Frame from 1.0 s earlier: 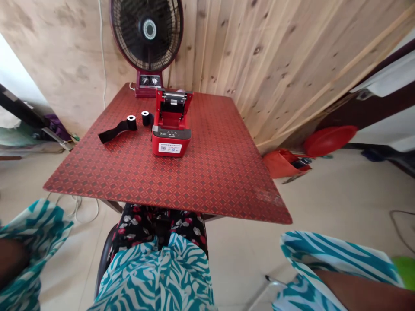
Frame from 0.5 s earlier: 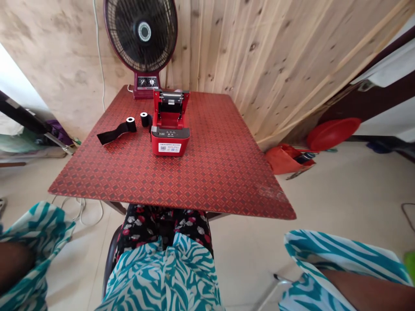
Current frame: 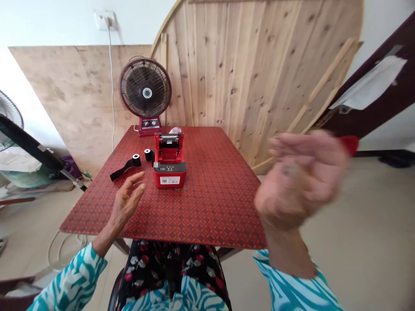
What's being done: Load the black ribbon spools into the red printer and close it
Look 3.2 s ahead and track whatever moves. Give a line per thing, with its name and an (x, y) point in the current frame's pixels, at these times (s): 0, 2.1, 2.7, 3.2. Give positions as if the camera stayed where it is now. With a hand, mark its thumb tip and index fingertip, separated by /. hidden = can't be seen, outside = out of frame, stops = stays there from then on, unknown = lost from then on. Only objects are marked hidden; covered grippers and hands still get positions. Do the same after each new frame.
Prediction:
left hand: (144, 184)/(142, 175) (178, 280)/(182, 275) (144, 187)/(149, 182) (149, 165)/(149, 163)
right hand: (279, 163)/(292, 133) (193, 187)/(193, 184) (192, 185)/(187, 182) (193, 184)/(189, 180)

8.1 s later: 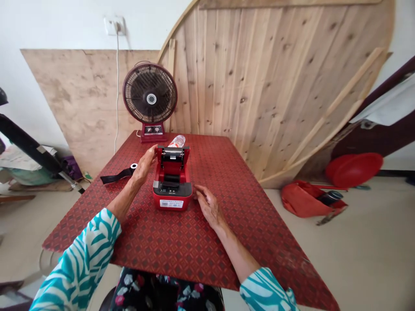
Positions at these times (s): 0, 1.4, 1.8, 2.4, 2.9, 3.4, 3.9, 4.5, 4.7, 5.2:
left hand: (152, 148)/(157, 145) (152, 152)/(158, 147) (150, 166)/(160, 170) (158, 174)/(155, 162) (159, 176)/(159, 165) unknown
right hand: (198, 193)/(193, 188) (176, 194)/(175, 195) (178, 198)/(174, 196) (187, 171)/(188, 166) (186, 175)/(187, 166) (191, 180)/(187, 176) stops

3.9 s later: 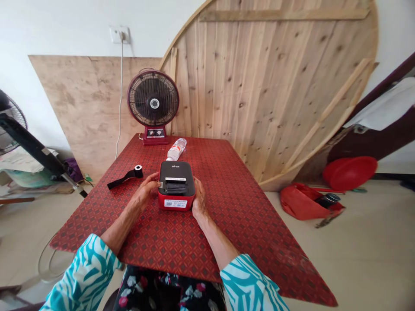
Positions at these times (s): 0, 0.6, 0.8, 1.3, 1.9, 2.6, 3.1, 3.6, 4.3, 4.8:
black ribbon spool: (175, 178) (175, 178) (175, 178) (175, 178) (175, 178) (177, 171) (178, 172) (166, 157) (147, 162) (146, 163)
left hand: (161, 184)/(161, 174) (160, 184)/(161, 173) (161, 185)/(163, 173) (161, 180)/(162, 171) (157, 175)/(168, 178) (173, 175)/(176, 175) (176, 175)/(176, 171) (162, 166)/(164, 161) (146, 163)/(145, 160) (139, 158)/(138, 157)

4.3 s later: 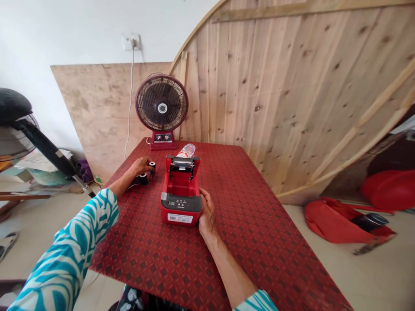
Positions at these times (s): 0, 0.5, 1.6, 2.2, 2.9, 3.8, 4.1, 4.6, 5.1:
black ribbon spool with long tail: (143, 179) (143, 179) (130, 192) (143, 208) (183, 176) (176, 187) (178, 188) (182, 193) (180, 194)
left hand: (151, 170)/(150, 167) (144, 165)/(144, 163) (137, 193)/(135, 191) (147, 209)/(149, 197) (179, 188)/(168, 174) (168, 185)/(175, 187) unknown

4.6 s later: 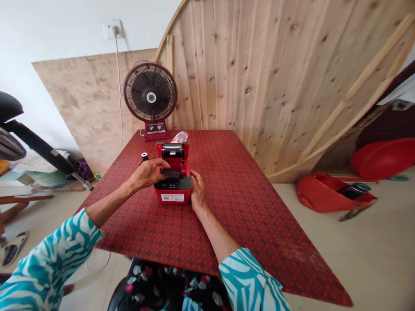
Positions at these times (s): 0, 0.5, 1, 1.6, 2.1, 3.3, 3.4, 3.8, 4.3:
left hand: (167, 175)/(168, 168) (168, 165)/(168, 164) (167, 172)/(167, 172) (151, 175)/(155, 170) (156, 144)/(159, 140) (159, 172)/(157, 158) (159, 173)/(157, 159) (160, 174)/(160, 160) (156, 175)/(157, 164)
right hand: (191, 177)/(188, 172) (191, 176)/(187, 171) (178, 176)/(180, 163) (179, 194)/(175, 194) (180, 196)/(175, 196) (191, 168)/(193, 162) (188, 168)/(191, 162) stops

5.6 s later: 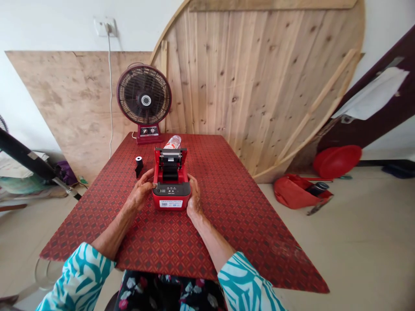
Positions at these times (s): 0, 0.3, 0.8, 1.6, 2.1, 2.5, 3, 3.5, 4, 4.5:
black ribbon spool: (139, 162) (139, 162) (139, 162) (139, 162) (139, 162) (139, 162) (139, 162) (135, 156) (170, 174) (168, 175)
black ribbon spool with long tail: (171, 174) (171, 174) (170, 172) (175, 171) (126, 159) (124, 169) (127, 171) stops
left hand: (156, 185)/(157, 170) (162, 177)/(164, 173) (167, 179)/(172, 176) (169, 177)/(173, 172) (129, 165)/(123, 155) (131, 174)/(126, 167) (136, 164)/(137, 159) (136, 160)/(138, 155) (169, 178)/(173, 172) (169, 181)/(171, 180)

